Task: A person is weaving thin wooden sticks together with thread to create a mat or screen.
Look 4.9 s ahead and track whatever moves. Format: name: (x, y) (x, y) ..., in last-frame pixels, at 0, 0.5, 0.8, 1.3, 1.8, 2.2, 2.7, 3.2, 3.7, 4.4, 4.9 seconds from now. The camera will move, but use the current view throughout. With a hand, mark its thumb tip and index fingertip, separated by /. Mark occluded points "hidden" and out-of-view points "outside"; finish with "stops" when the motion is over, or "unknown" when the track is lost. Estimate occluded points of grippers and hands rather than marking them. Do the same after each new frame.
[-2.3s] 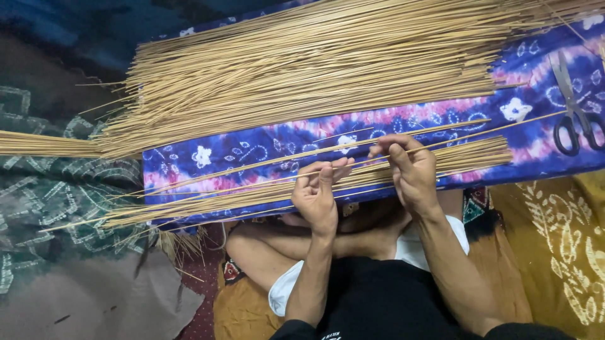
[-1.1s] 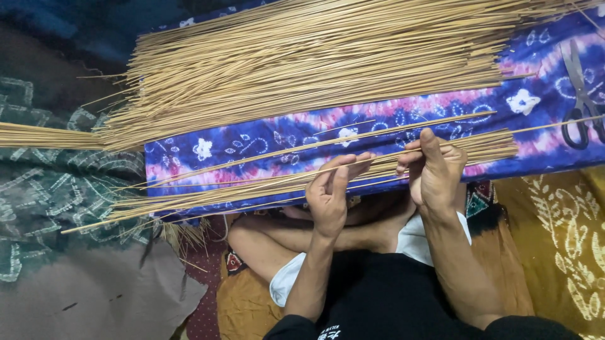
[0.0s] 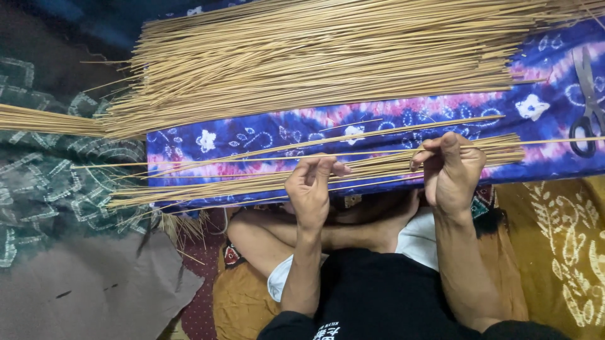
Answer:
thin wooden stick: (348, 154) (350, 158) (361, 157) (360, 158) (361, 158) (359, 152) (353, 164) (346, 159) (338, 164) (303, 170) (293, 170)
left hand: (332, 157)/(336, 158) (330, 156)/(337, 156) (335, 158)/(341, 157) (336, 157)/(342, 158) (358, 162)/(349, 157) (358, 160)/(365, 167) (360, 160)/(361, 160) (332, 158)/(337, 159) (354, 160)/(334, 156) (334, 161)/(334, 155) (338, 158)/(335, 151)
right hand: (453, 134)/(437, 148) (436, 134)/(419, 144) (352, 162)/(353, 159) (356, 170)/(351, 158) (382, 156)/(380, 156) (392, 153)/(389, 150) (373, 161)/(389, 155) (396, 149)/(383, 145) (385, 148)/(402, 110) (394, 144)/(403, 109) (391, 145)/(402, 110)

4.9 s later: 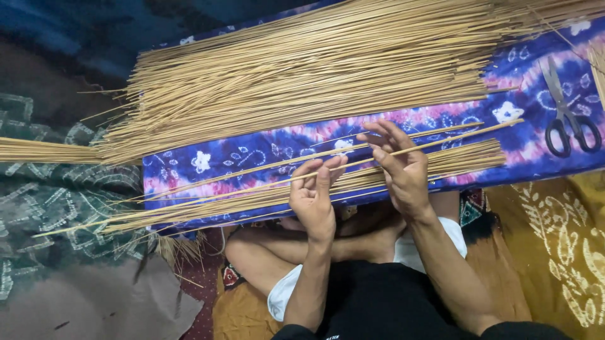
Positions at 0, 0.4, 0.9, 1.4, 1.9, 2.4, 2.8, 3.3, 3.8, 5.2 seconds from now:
thin wooden stick: (282, 182) (269, 181) (233, 180) (211, 196) (192, 198) (170, 196) (165, 209) (162, 200) (159, 212) (262, 164)
left hand: (324, 168)/(321, 162) (320, 168)/(314, 162) (299, 168)/(303, 167) (313, 166)/(318, 164) (303, 166)/(310, 163) (295, 168)/(303, 168) (328, 168)/(330, 167) (309, 170)/(314, 169) (307, 172)/(318, 168) (276, 160)/(278, 155)
right hand: (374, 152)/(380, 120) (389, 146)/(390, 120) (381, 163)/(371, 162) (391, 145)/(380, 155) (394, 147)/(379, 154) (393, 153)/(383, 148) (403, 140)/(389, 155) (382, 183)/(379, 162) (380, 163)/(375, 163) (436, 120)/(435, 116)

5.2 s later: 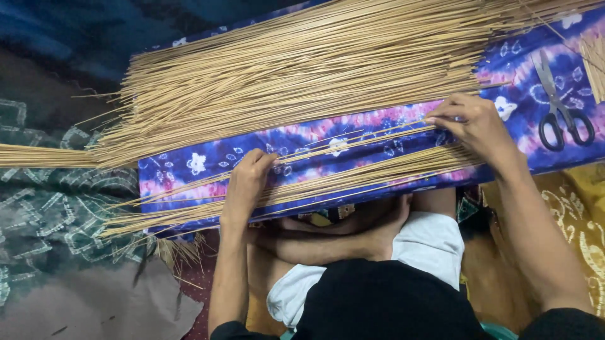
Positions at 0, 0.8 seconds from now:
thin wooden stick: (260, 166) (279, 161)
right hand: (432, 120)/(431, 117) (418, 135)/(424, 129)

